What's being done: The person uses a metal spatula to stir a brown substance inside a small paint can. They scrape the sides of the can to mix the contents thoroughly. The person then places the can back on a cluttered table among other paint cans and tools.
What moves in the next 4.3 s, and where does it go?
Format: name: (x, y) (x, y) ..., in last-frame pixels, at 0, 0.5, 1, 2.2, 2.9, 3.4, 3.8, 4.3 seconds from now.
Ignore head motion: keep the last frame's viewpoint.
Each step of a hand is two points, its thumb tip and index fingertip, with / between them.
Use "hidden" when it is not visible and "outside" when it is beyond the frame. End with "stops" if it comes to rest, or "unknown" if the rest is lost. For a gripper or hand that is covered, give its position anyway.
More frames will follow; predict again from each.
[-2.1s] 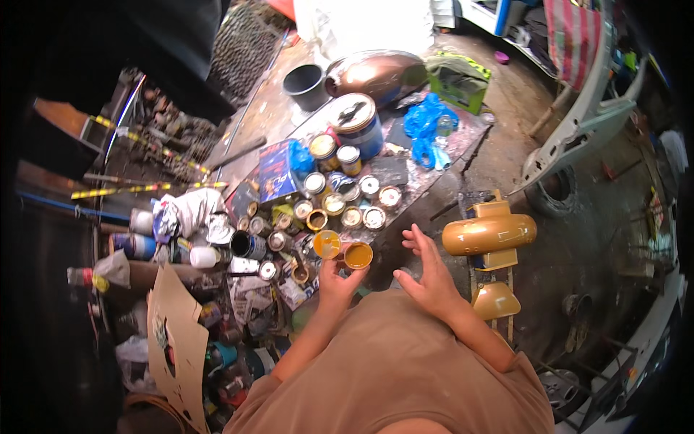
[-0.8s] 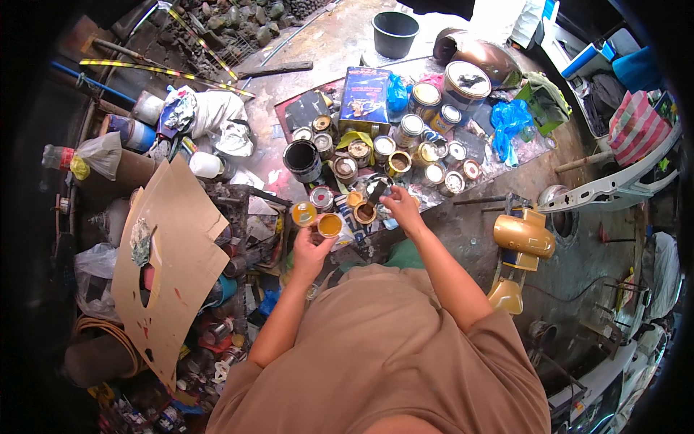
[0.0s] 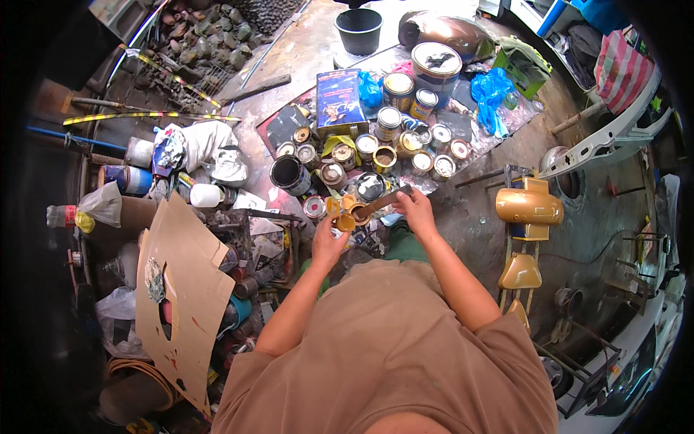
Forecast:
metal spatula: (382, 202) (385, 203) (386, 203) (379, 208) (382, 205) (388, 210) (394, 210) (384, 214)
left hand: (348, 232)/(337, 217) (349, 229)/(339, 214) (347, 227)/(338, 210) (343, 226)/(338, 206) (346, 225)/(345, 204) (338, 226)/(334, 208) (339, 227)/(334, 211) (344, 229)/(339, 213)
right hand: (399, 193)/(397, 194) (405, 194)/(402, 194) (402, 195)/(399, 196) (388, 206)/(389, 200) (388, 208)/(389, 203) (397, 211)/(397, 203) (403, 212)/(400, 207) (392, 216)/(387, 211)

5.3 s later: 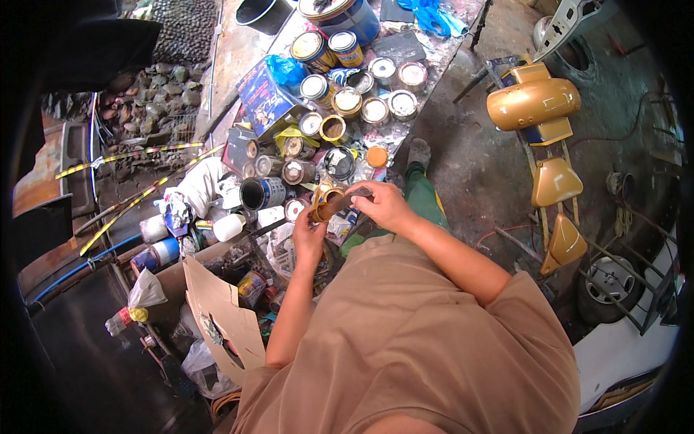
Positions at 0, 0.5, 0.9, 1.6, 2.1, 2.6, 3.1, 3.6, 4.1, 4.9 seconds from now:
metal spatula: (343, 202) (348, 213) (346, 213) (343, 204) (342, 211) stops
right hand: (354, 200)/(348, 191) (368, 212)/(363, 211) (375, 215)/(370, 214) (369, 207)/(357, 203) (361, 215)/(352, 208) (366, 223)/(354, 217) (367, 224)/(360, 220) (374, 219)/(362, 213) (376, 216)/(366, 211) (377, 214)/(363, 212)

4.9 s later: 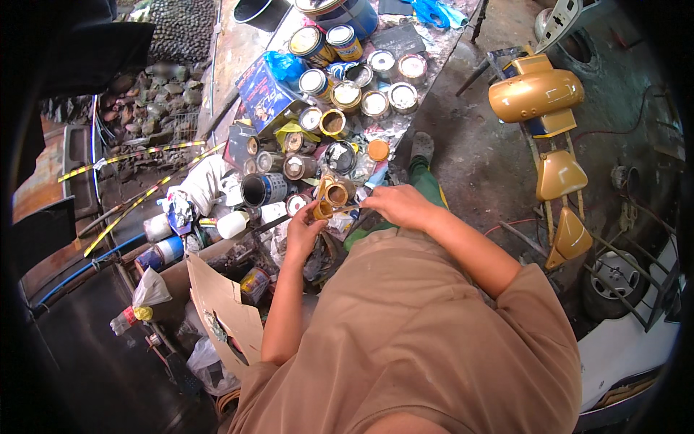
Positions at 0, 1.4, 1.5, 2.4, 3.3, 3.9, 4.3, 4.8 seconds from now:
right hand: (379, 208)/(365, 206) (375, 198)/(366, 195) (375, 201)/(367, 198) (378, 207)/(365, 202) (379, 211)/(368, 205) (380, 203)/(367, 200) (371, 203)/(361, 199) (370, 193)/(358, 190)

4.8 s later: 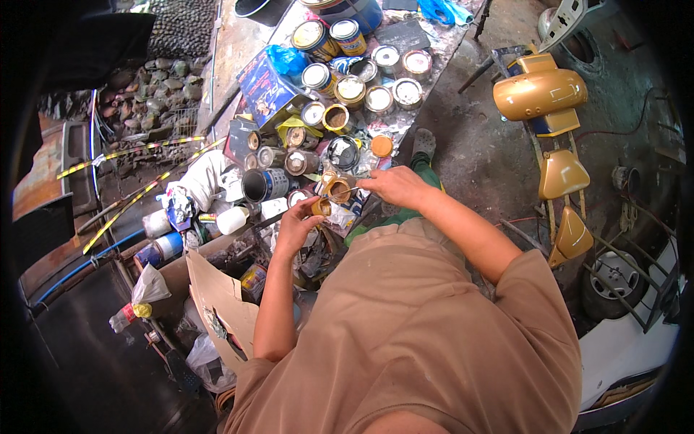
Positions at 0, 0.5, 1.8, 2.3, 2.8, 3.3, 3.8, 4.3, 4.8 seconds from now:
small plastic cup of yellow paint with flip lid: (321, 207) (315, 207) (333, 226) (339, 200) (343, 203) (295, 149) (293, 137) stops
metal spatula: (349, 190) (343, 202) (348, 179) (337, 186) (333, 192) (328, 191) (335, 191) (337, 189) (341, 199)
small open can of brown paint: (339, 191) (339, 191) (339, 191) (339, 191) (339, 191) (339, 191) (339, 191) (359, 186) (357, 189)
left hand: (321, 219)/(318, 199) (318, 219)/(315, 199) (341, 229)/(327, 227) (345, 202)/(332, 204) (337, 209)/(329, 213) (283, 153)/(277, 154) (294, 159)/(283, 150) (377, 191)/(342, 185) (373, 191)/(343, 185)
right hand: (372, 189)/(360, 186) (365, 197)/(362, 196) (357, 175)/(357, 170) (342, 188)/(340, 184) (340, 192)/(338, 189) (338, 193)/(333, 192) (344, 193)/(340, 190) (346, 187)/(341, 183) (351, 200)/(342, 194)

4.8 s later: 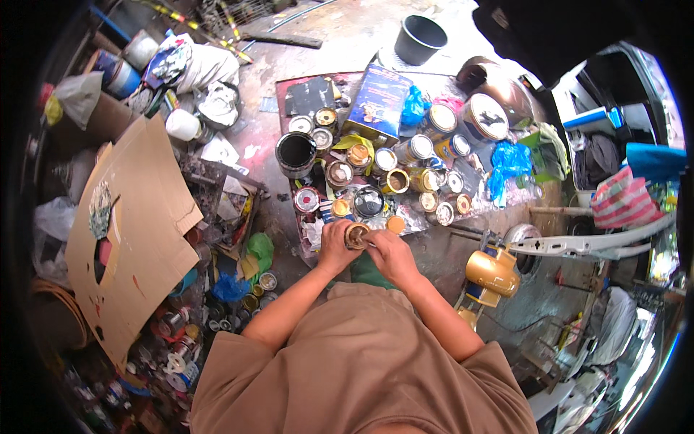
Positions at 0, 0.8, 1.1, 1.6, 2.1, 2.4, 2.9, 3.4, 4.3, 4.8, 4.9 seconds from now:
metal spatula: (364, 240) (406, 276) (418, 290) (429, 303) (431, 311) (431, 311) (442, 310) (442, 317) (459, 301) stops
small open can of brown paint: (357, 235) (386, 269) (398, 282) (409, 295) (413, 299) (413, 299) (415, 303) (417, 308) (447, 290) stops
left hand: (362, 246)/(351, 223) (381, 278)/(386, 255) (393, 288)/(399, 267) (403, 299)/(409, 281) (407, 303)/(412, 285) (409, 304)/(412, 286) (410, 311)/(414, 290) (409, 315)/(417, 293) (434, 295)/(448, 280) stops
right hand: (370, 247)/(370, 238) (404, 288)/(407, 281) (417, 300)/(420, 294) (429, 314)/(431, 308) (433, 319)/(435, 313) (435, 318)/(438, 312) (464, 316)/(463, 313) (466, 324)/(465, 321) (458, 305)/(463, 302) stops

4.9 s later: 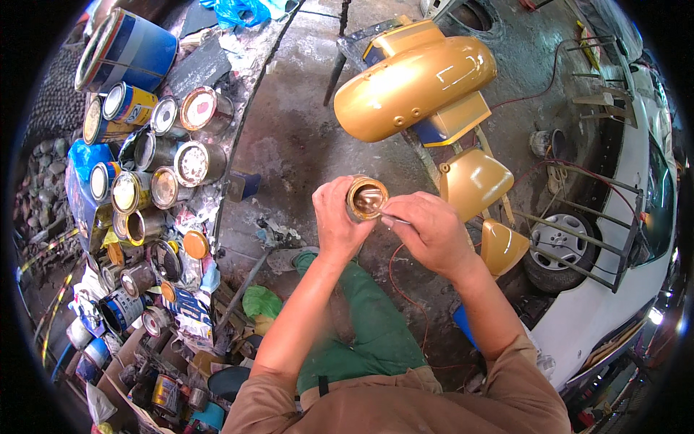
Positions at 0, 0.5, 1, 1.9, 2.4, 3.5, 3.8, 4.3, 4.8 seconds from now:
metal spatula: (388, 215) (411, 161) (423, 155) (413, 132) (407, 146) (253, 410) (243, 411) (236, 419) hidden
small open can of brown paint: (367, 199) (371, 181) (371, 178) (369, 177) (366, 184) (267, 356) (260, 352) (253, 342) (243, 346)
left hand: (373, 209)/(356, 181) (374, 193)/(359, 165) (374, 192)/(359, 162) (373, 195)/(358, 163) (370, 204)/(355, 171) (286, 354)/(242, 352) (280, 351)/(235, 347) (274, 343)/(232, 335) (269, 346)/(229, 335)
right hand: (394, 221)/(392, 206) (436, 147)/(433, 144) (461, 136)/(456, 135) (443, 100)/(436, 100) (436, 115)/(428, 112) (270, 415)/(254, 414) (263, 415)/(249, 415) (256, 425)/(254, 426) (244, 421)/(245, 418)

